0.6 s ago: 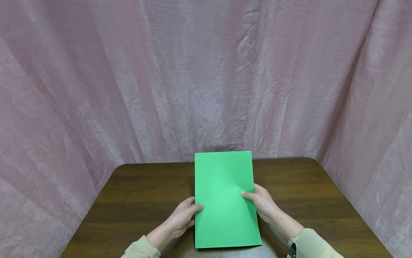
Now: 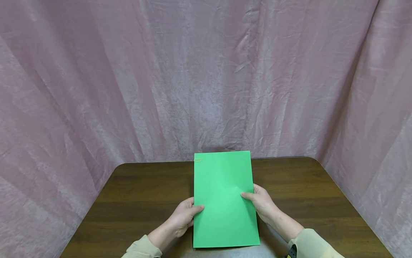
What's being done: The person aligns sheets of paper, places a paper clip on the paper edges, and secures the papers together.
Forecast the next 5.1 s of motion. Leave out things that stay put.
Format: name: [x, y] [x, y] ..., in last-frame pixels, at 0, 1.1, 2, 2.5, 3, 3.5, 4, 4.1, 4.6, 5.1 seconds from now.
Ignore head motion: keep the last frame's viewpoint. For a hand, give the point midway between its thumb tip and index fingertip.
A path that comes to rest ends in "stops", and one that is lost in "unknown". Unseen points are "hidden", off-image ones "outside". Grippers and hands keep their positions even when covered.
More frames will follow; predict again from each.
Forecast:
green paper stack with paper clip: [225, 199] [222, 196] [223, 188] [222, 189] [222, 191] [222, 194] stops
left hand: [203, 202] [200, 199] [199, 189] [199, 190] [199, 194] [198, 192] stops
right hand: [239, 188] [244, 198] [246, 191] stops

